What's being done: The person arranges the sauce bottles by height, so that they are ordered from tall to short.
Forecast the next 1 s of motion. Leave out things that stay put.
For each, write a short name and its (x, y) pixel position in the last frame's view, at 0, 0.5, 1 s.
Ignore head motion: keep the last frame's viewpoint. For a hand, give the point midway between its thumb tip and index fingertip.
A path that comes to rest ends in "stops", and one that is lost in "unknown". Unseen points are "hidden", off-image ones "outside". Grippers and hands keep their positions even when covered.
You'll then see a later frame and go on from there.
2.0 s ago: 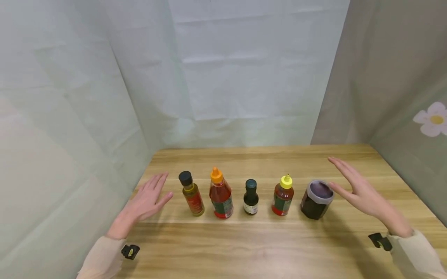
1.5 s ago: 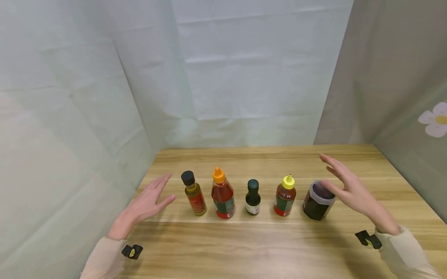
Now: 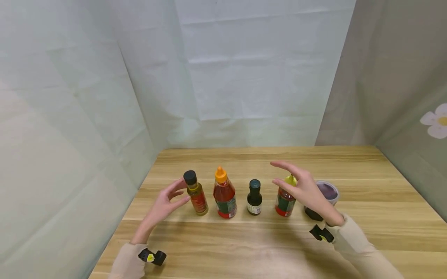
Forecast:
right hand: (265, 172) (251, 173) (233, 174)

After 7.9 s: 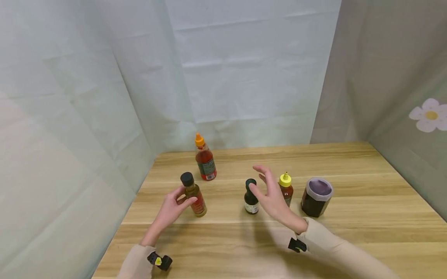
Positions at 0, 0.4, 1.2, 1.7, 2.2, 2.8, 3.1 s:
slim olive-yellow bottle with black cap and red label: (194, 195) (194, 195) (194, 195) (194, 195) (199, 189) (213, 176) (219, 171)
left hand: (187, 192) (187, 191) (187, 192) (188, 192) (192, 183) (206, 171) (211, 165)
right hand: (244, 175) (243, 193) (242, 198) stops

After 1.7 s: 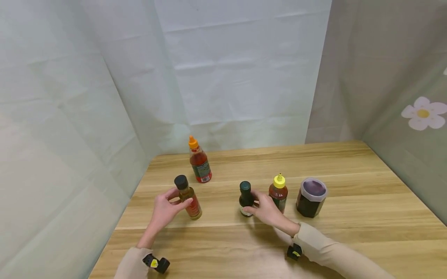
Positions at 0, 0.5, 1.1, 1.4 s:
slim olive-yellow bottle with black cap and red label: (189, 198) (193, 192) (208, 179) (213, 173)
left hand: (182, 195) (186, 186) (200, 173) (205, 167)

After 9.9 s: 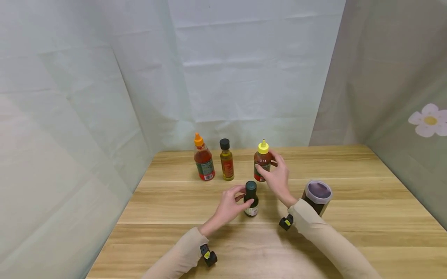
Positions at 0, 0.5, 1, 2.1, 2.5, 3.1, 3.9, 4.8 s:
short red squeeze bottle with yellow cap: (262, 163) (255, 161) (252, 162) stops
right hand: (254, 157) (247, 156) (243, 158) (241, 160) (242, 159) (241, 159) (242, 157) (255, 155)

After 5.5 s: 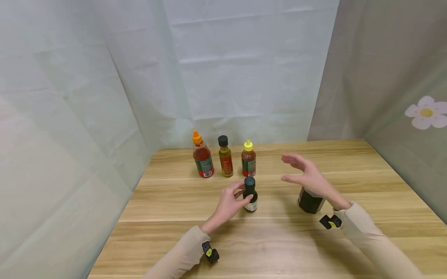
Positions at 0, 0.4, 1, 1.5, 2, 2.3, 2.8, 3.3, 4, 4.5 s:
small dark bottle with green cap and white label: (250, 195) (250, 195) (250, 195) (250, 195) (251, 193) (255, 179) (264, 167) (269, 166) (271, 163) (271, 162)
dark jar with purple lid: (311, 198) (311, 198) (311, 198) (313, 191) (314, 191) (314, 190) (314, 190) (314, 191) (314, 191) (312, 187)
left hand: (244, 191) (244, 190) (244, 191) (244, 191) (246, 189) (250, 175) (258, 162) (264, 160) (265, 157) (266, 157)
right hand: (274, 167) (291, 177) (310, 184) (309, 185) (308, 186) (308, 186) (309, 186) (308, 185) (308, 186) (307, 181)

